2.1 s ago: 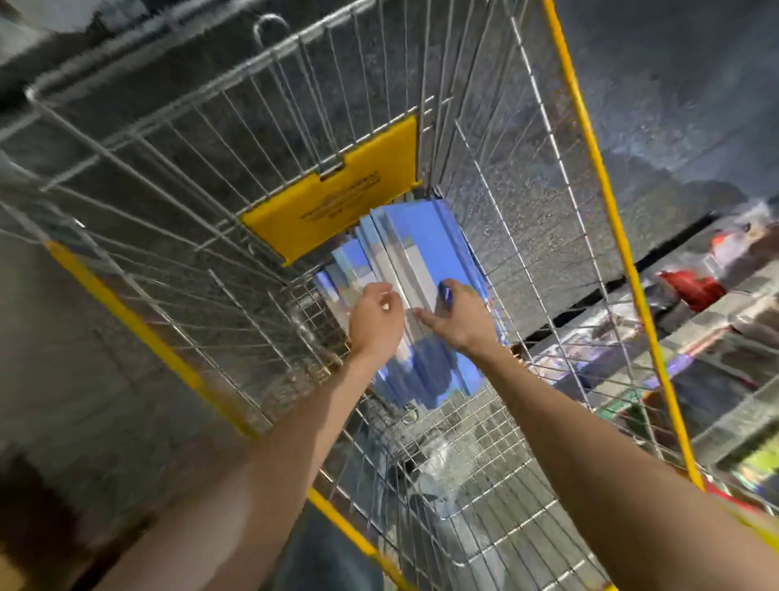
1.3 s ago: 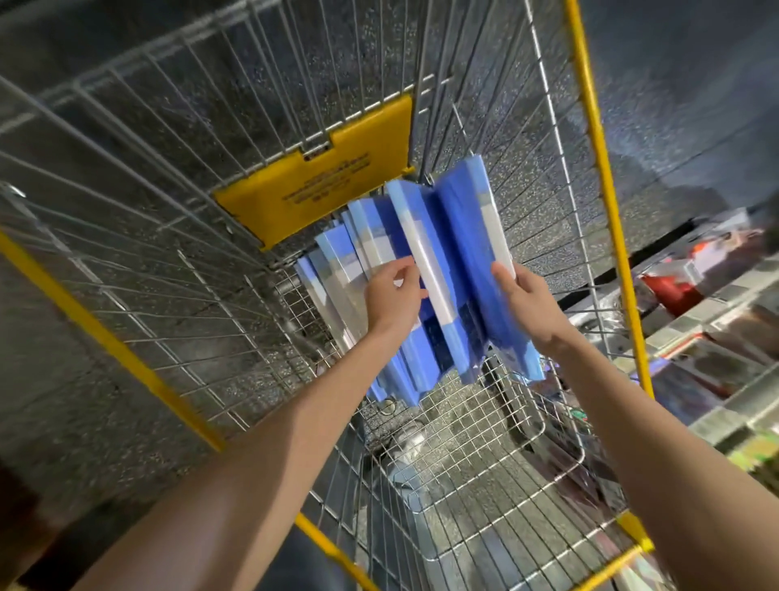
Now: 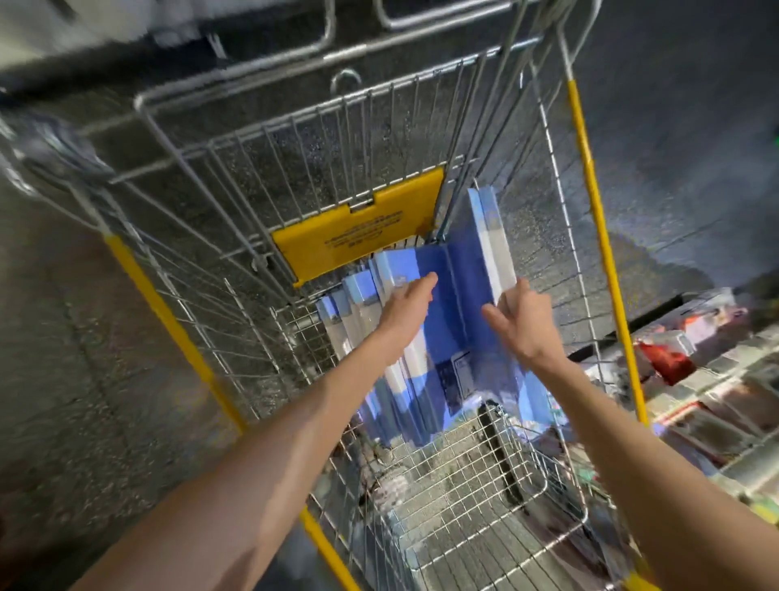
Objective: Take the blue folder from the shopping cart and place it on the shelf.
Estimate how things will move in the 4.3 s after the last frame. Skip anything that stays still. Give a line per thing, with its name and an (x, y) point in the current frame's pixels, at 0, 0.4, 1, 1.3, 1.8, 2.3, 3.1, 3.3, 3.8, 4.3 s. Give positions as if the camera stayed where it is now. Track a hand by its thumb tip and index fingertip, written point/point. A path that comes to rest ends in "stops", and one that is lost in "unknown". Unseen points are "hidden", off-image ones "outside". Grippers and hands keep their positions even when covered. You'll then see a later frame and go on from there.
pair of blue folders: (497, 305) (599, 328) outside (676, 442) (593, 388) (638, 394) hidden hidden hidden hidden
left hand: (436, 274)/(441, 288) (590, 226)/(538, 207) outside (775, 310)/(713, 326) (622, 282)/(612, 298) (637, 241)/(675, 285) unknown
right hand: (487, 307)/(505, 311) (626, 335)/(616, 284) outside (735, 395)/(699, 376) (639, 346)/(603, 331) (613, 376)/(658, 323) unknown

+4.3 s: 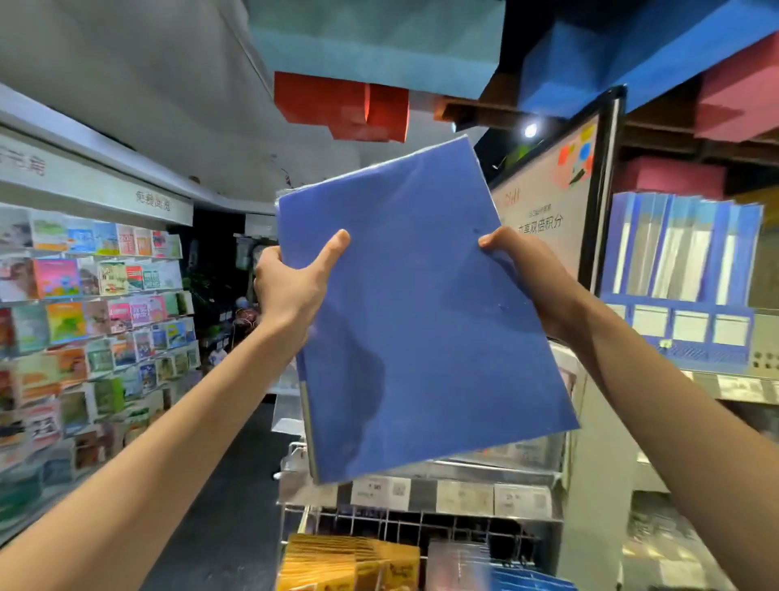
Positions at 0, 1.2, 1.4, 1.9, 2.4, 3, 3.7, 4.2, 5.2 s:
pair of blue folders: (414, 317) (720, 320) (777, 313) outside outside outside outside outside outside
left hand: (344, 229)/(312, 256) (666, 257)/(631, 243) (730, 279)/(672, 235) outside outside outside outside outside outside
right hand: (479, 245)/(455, 254) outside/(766, 276) outside outside outside outside outside outside outside

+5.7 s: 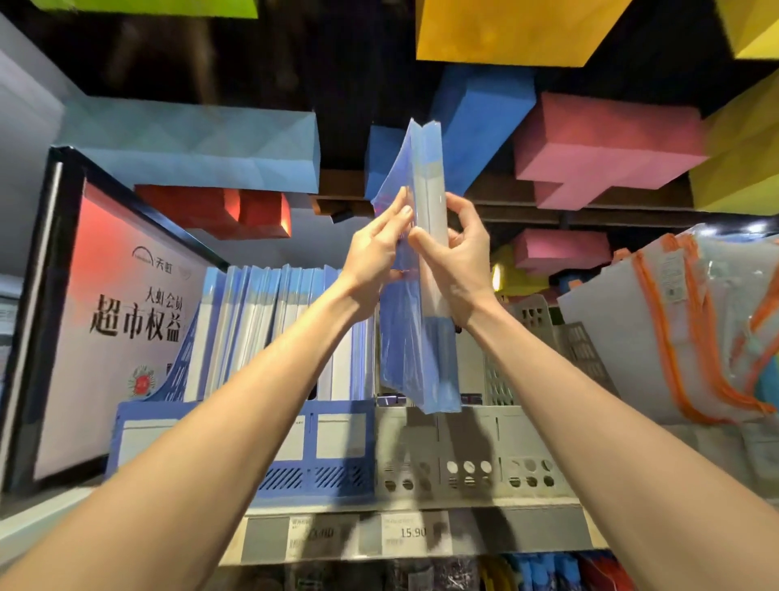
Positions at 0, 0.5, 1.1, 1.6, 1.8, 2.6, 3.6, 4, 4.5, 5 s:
pair of blue folders: (417, 274) (416, 299) (409, 313) (403, 307) (406, 304) (401, 327) (398, 351) stops
left hand: (408, 205)/(407, 188) (404, 242)/(424, 246) (433, 332)/(409, 289) (410, 347)/(401, 300) (399, 355)/(400, 306) (403, 382)/(397, 302) (355, 356)/(360, 339) (193, 432)/(206, 428) outside unknown
right hand: (404, 227)/(432, 199) (407, 250)/(436, 230) (409, 269)/(420, 259) (419, 294)/(401, 303) (418, 296)/(401, 302) (417, 344)/(400, 338) (407, 347)/(403, 361) (249, 419)/(246, 431) outside unknown

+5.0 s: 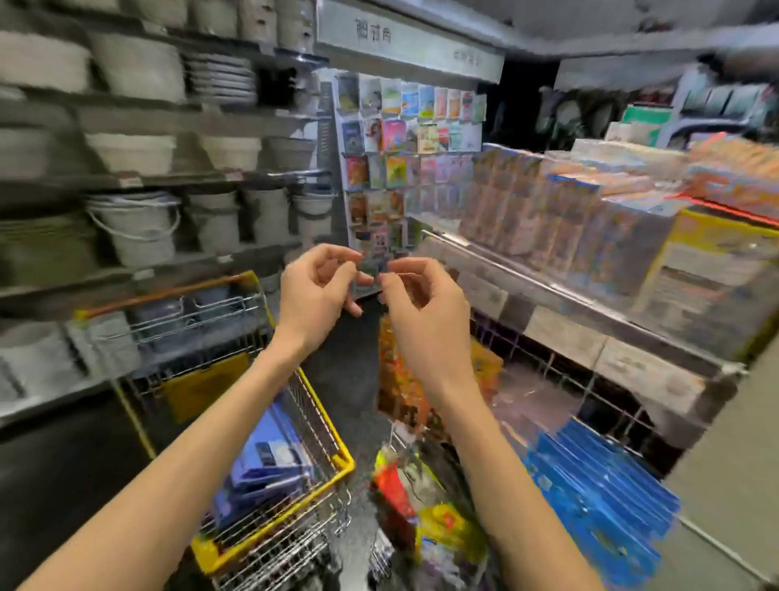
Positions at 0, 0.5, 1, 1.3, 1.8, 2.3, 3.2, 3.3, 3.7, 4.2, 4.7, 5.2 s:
pair of blue folders: (268, 445) (268, 445) (268, 445) (268, 445) (262, 451) (282, 442) (293, 445) (293, 447) (277, 443) (275, 383) (241, 303) (228, 269)
left hand: (349, 267)/(358, 265) (241, 371)/(246, 368) (212, 396)/(215, 393) (207, 410)/(207, 410) (231, 418)/(222, 426) (243, 397)/(248, 401) (256, 407)/(258, 403) (253, 410)/(256, 405) (236, 394)/(243, 400) (212, 333)/(222, 342) (184, 248)/(212, 261) (164, 213)/(196, 222)
right hand: (389, 277)/(385, 270) (275, 379)/(272, 377) (251, 396)/(248, 402) (248, 417)/(248, 427) (246, 428)/(253, 432) (246, 406)/(259, 408) (256, 413)/(257, 411) (254, 415)/(257, 412) (234, 405)/(246, 408) (231, 352)/(240, 348) (190, 263)/(196, 260) (173, 235)/(179, 217)

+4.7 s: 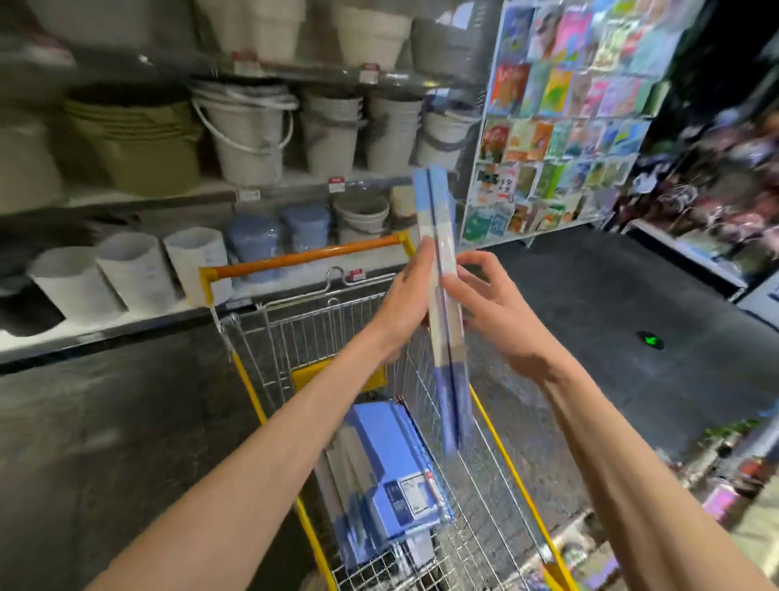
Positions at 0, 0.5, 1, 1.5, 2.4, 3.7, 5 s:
pair of blue folders: (443, 311) (468, 274) (489, 255) (637, 247) hidden hidden hidden
left hand: (431, 241)/(456, 262) (464, 186)/(497, 205) (506, 131)/(541, 169) (666, 87)/(715, 114) unknown
right hand: (447, 277)/(447, 267) (482, 246)/(486, 196) (518, 203)/(521, 154) (671, 198)/(687, 142) unknown

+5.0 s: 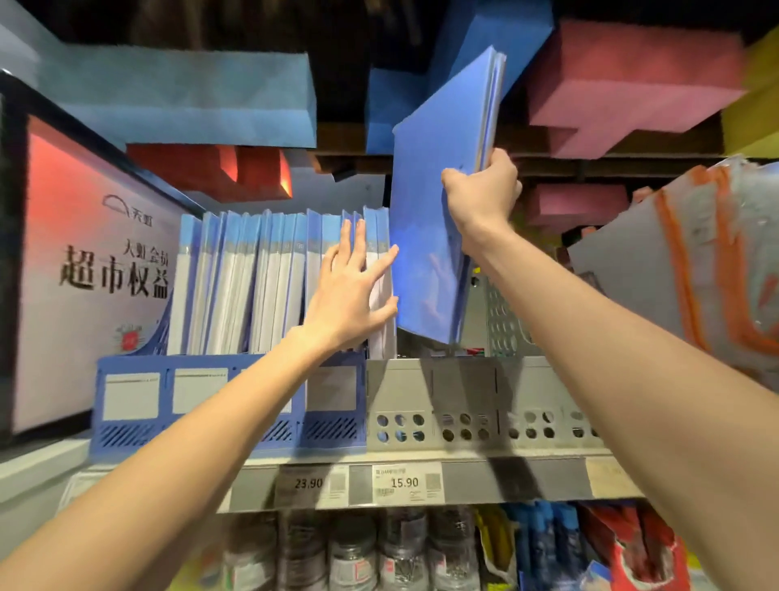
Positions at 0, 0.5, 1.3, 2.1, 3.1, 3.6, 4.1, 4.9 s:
pair of blue folders: (441, 201) (412, 240) (402, 265) (402, 276) (405, 274) (403, 288) (399, 285) (391, 303)
left hand: (395, 295)/(393, 244) (402, 302)/(394, 246) (408, 329)/(392, 247) (401, 296)/(388, 241) (390, 309)/(382, 248) (396, 311)/(380, 247) (404, 311)/(391, 245) (127, 403)/(145, 397)
right hand: (456, 171)/(467, 164) (412, 210)/(428, 202) (407, 237)/(401, 238) (411, 268)/(397, 274) (390, 253)/(413, 240) (404, 263)/(411, 265) (402, 296)/(409, 280) (199, 391)/(197, 393)

